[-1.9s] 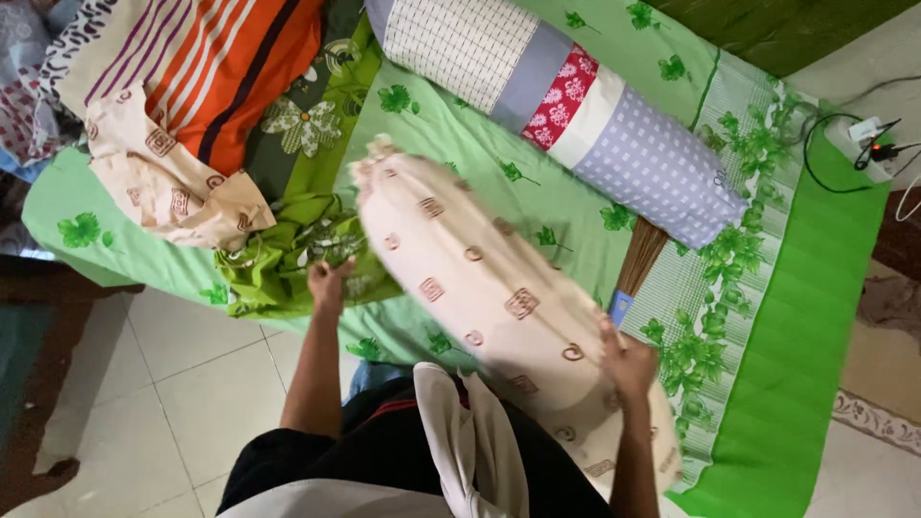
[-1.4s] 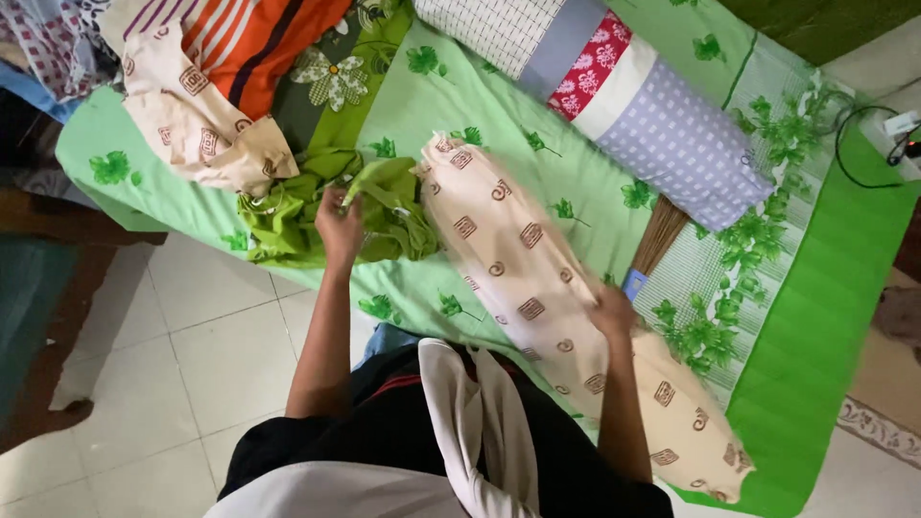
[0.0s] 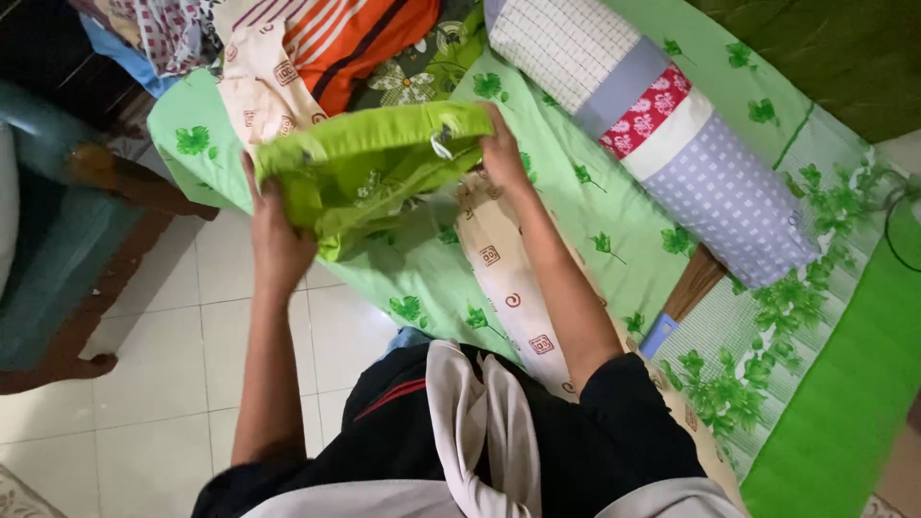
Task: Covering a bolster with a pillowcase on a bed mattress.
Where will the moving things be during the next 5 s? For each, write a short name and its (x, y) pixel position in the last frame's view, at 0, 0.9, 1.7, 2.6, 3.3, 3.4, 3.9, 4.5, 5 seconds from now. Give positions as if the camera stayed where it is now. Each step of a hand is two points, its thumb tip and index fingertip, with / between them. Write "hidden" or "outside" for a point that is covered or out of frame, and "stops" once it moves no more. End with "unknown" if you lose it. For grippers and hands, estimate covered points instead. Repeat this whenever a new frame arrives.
cream bolster with brown pattern: (583, 331) (583, 331) (575, 334) (580, 344) (575, 348) (581, 347) (579, 342) (575, 329) (574, 323)
lime green floral pillowcase: (371, 170) (389, 225) (375, 229) (380, 204) (394, 204) (398, 206) (386, 210) (379, 209) (377, 212)
left hand: (301, 222)/(274, 164) (446, 254)/(433, 227) (420, 200)/(409, 202) (476, 205)/(470, 196) (419, 234)/(429, 216) (410, 244)/(407, 222) (436, 282)/(429, 260) (429, 282)/(432, 252) (443, 283)/(431, 227)
right hand: (482, 137)/(479, 110) (463, 221)/(464, 219) (499, 214)/(538, 190) (467, 289)/(483, 252) (494, 260)/(504, 230) (501, 256)/(513, 231) (495, 230)/(517, 204) (481, 259)/(494, 216) (495, 258)/(512, 215)

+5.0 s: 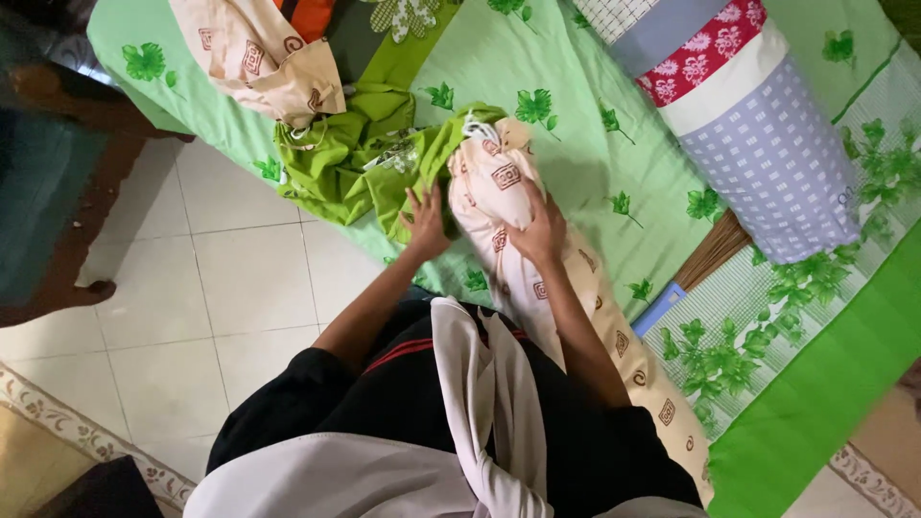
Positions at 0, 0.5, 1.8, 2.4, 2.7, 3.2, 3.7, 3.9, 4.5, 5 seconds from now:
cream bolster with brown pattern: (593, 314) (593, 327) (611, 334) (604, 327) (603, 325) (605, 325) (594, 330) (610, 333) (597, 325) (596, 327)
lime green floral pillowcase: (374, 161) (373, 160) (384, 159) (375, 147) (367, 147) (379, 150) (400, 161) (400, 164) (398, 169) (419, 169)
left hand: (449, 240)/(435, 180) (461, 242)/(459, 190) (495, 202)/(499, 176) (473, 176)/(472, 167) (476, 151)/(477, 148) (477, 146)/(476, 144) (531, 204)/(547, 198) (490, 204)/(495, 178) (450, 231)/(447, 202) (456, 210)/(438, 221)
right hand: (506, 219)/(527, 172) (480, 244)/(477, 199) (471, 256)/(473, 221) (461, 271)/(453, 226) (460, 260)/(451, 237) (466, 261)/(454, 236) (478, 238)/(480, 211) (489, 230)/(502, 180) (490, 232)/(483, 195) (524, 249)/(533, 211)

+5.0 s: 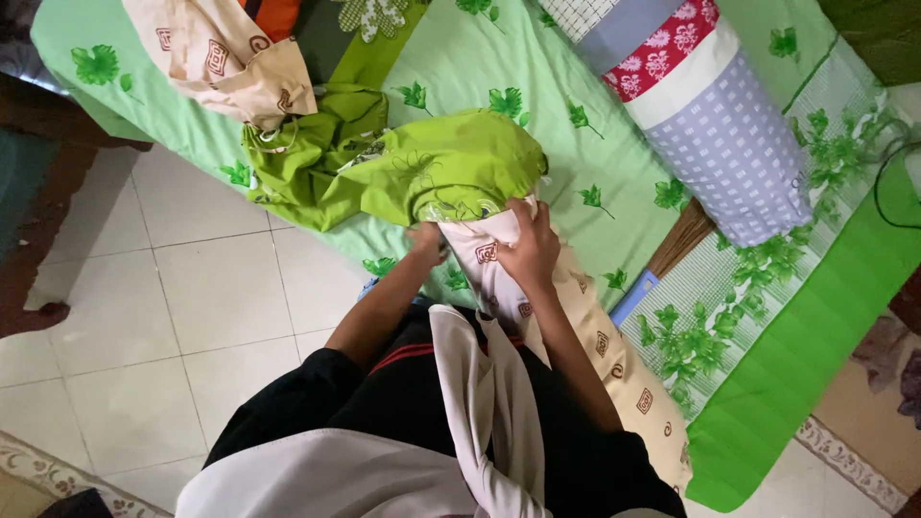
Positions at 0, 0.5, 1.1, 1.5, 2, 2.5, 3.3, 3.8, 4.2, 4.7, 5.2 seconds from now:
cream bolster with brown pattern: (578, 314) (586, 311) (577, 317) (569, 322) (564, 326) (563, 324) (561, 333) (559, 333) (559, 334) (548, 333) (541, 331)
lime green floral pillowcase: (394, 164) (403, 158) (379, 186) (369, 181) (349, 174) (341, 178) (342, 167) (348, 158) (356, 161) (363, 186) (364, 194)
left hand: (433, 206)/(415, 218) (466, 217)/(474, 213) (448, 265)/(436, 268) (432, 241)/(416, 224) (443, 229)/(424, 208) (445, 229)/(437, 216) (421, 193)/(427, 160) (463, 186)/(466, 179) (496, 232)/(498, 220) (434, 238)/(433, 217) (456, 273)/(452, 255)
right hand: (504, 240)/(511, 201) (528, 242)/(536, 206) (491, 223)/(511, 188) (472, 229)/(485, 192) (445, 240)/(454, 199) (436, 246)/(442, 224) (451, 257)/(480, 216) (457, 276)/(481, 240) (463, 269)/(488, 243) (470, 251)/(498, 227) (475, 252)/(502, 230)

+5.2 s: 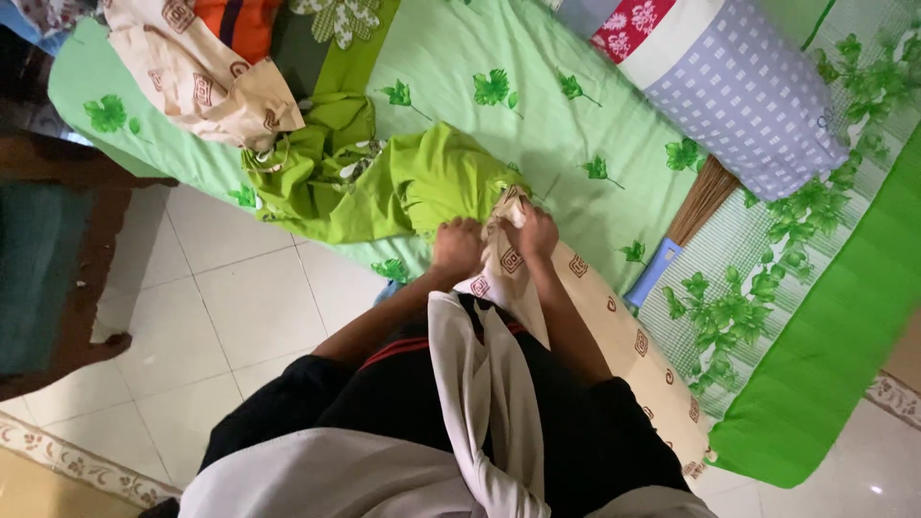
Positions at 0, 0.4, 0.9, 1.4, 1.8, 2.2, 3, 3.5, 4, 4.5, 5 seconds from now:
cream bolster with brown pattern: (570, 295) (562, 289) (568, 273) (584, 257) (584, 237) (584, 235) (585, 232) (589, 226) (590, 231) (583, 231) (582, 230)
lime green floral pillowcase: (380, 176) (374, 174) (365, 174) (359, 163) (354, 164) (358, 168) (358, 164) (363, 161) (371, 160) stops
left hand: (477, 245)/(472, 228) (437, 239)/(422, 217) (452, 256)/(441, 254) (435, 251)/(420, 253) (441, 212)/(420, 200) (465, 207)/(460, 200) (461, 177)/(459, 174) (454, 153)/(450, 147) (486, 202)/(479, 175) (443, 249)/(428, 241) (443, 243)/(433, 237)
right hand: (494, 222)/(520, 198) (563, 302)/(599, 297) (606, 286)/(627, 288) (570, 256)/(589, 241) (457, 247)/(453, 207) (457, 251)/(461, 206) (474, 199)/(484, 168) (473, 206)/(479, 176) (481, 211)/(481, 186) (476, 206)/(488, 176) (455, 251)/(468, 213)

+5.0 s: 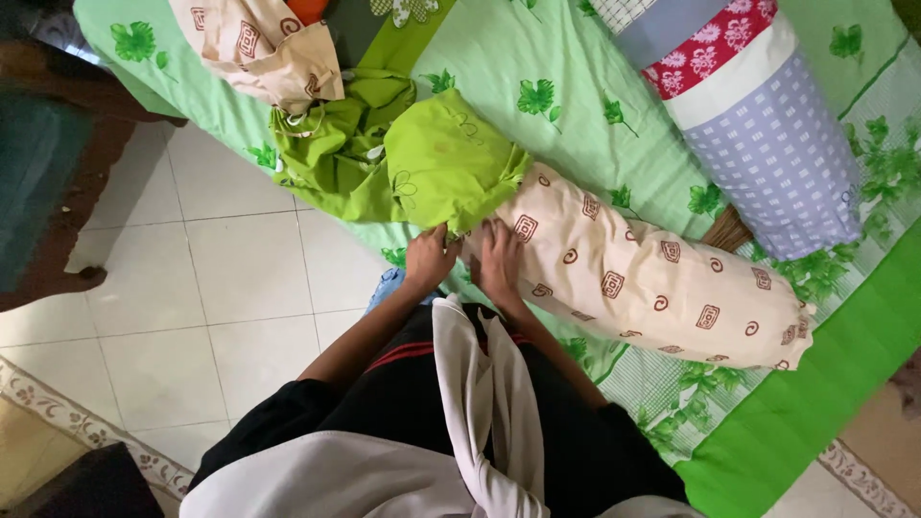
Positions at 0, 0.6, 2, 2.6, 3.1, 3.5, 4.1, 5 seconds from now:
cream bolster with brown pattern: (596, 253) (595, 251) (595, 251) (600, 249) (604, 250) (597, 263) (583, 256) (575, 281)
lime green floral pillowcase: (397, 155) (395, 157) (386, 176) (395, 176) (400, 181) (389, 177) (404, 156) (401, 171)
left hand: (455, 244)/(444, 236) (440, 237)/(422, 228) (496, 261)/(496, 257) (472, 237)/(466, 198) (467, 242)/(464, 215) (402, 192)/(367, 197) (402, 183)/(384, 164) (448, 192)/(444, 175)
right hand: (466, 253)/(485, 218) (482, 231)/(485, 205) (485, 214)/(484, 206) (504, 218)/(511, 226) (512, 188)/(526, 197) (525, 209)/(541, 211) (543, 246)/(551, 246) (510, 230)/(514, 237)

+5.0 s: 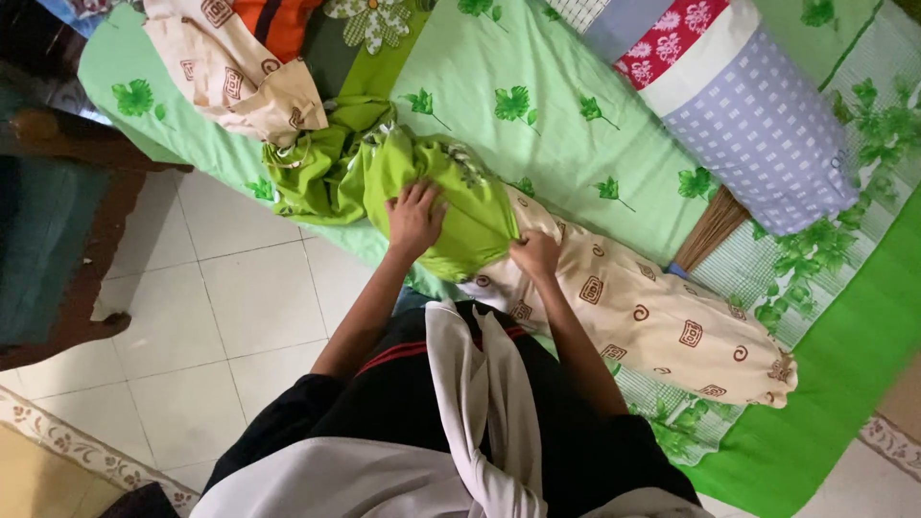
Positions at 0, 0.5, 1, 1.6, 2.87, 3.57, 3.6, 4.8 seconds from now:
cream bolster with brown pattern: (578, 282) (582, 299) (578, 299) (570, 299) (556, 260) stops
lime green floral pillowcase: (397, 190) (398, 199) (398, 195) (396, 199) (391, 170) (399, 175) (398, 174) (405, 180)
left hand: (443, 206)/(438, 190) (426, 212)/(417, 215) (420, 219)/(409, 226) (398, 202)/(381, 192) (427, 191)/(426, 173) (421, 186)/(408, 168) (421, 187)/(408, 170) (410, 201)/(398, 183)
right hand: (511, 238)/(516, 244) (513, 215)/(511, 208) (519, 222)/(523, 222) (547, 241)/(561, 258) (474, 183)/(501, 193) (502, 165)/(501, 181) (501, 167)/(501, 180) (492, 183)/(504, 194)

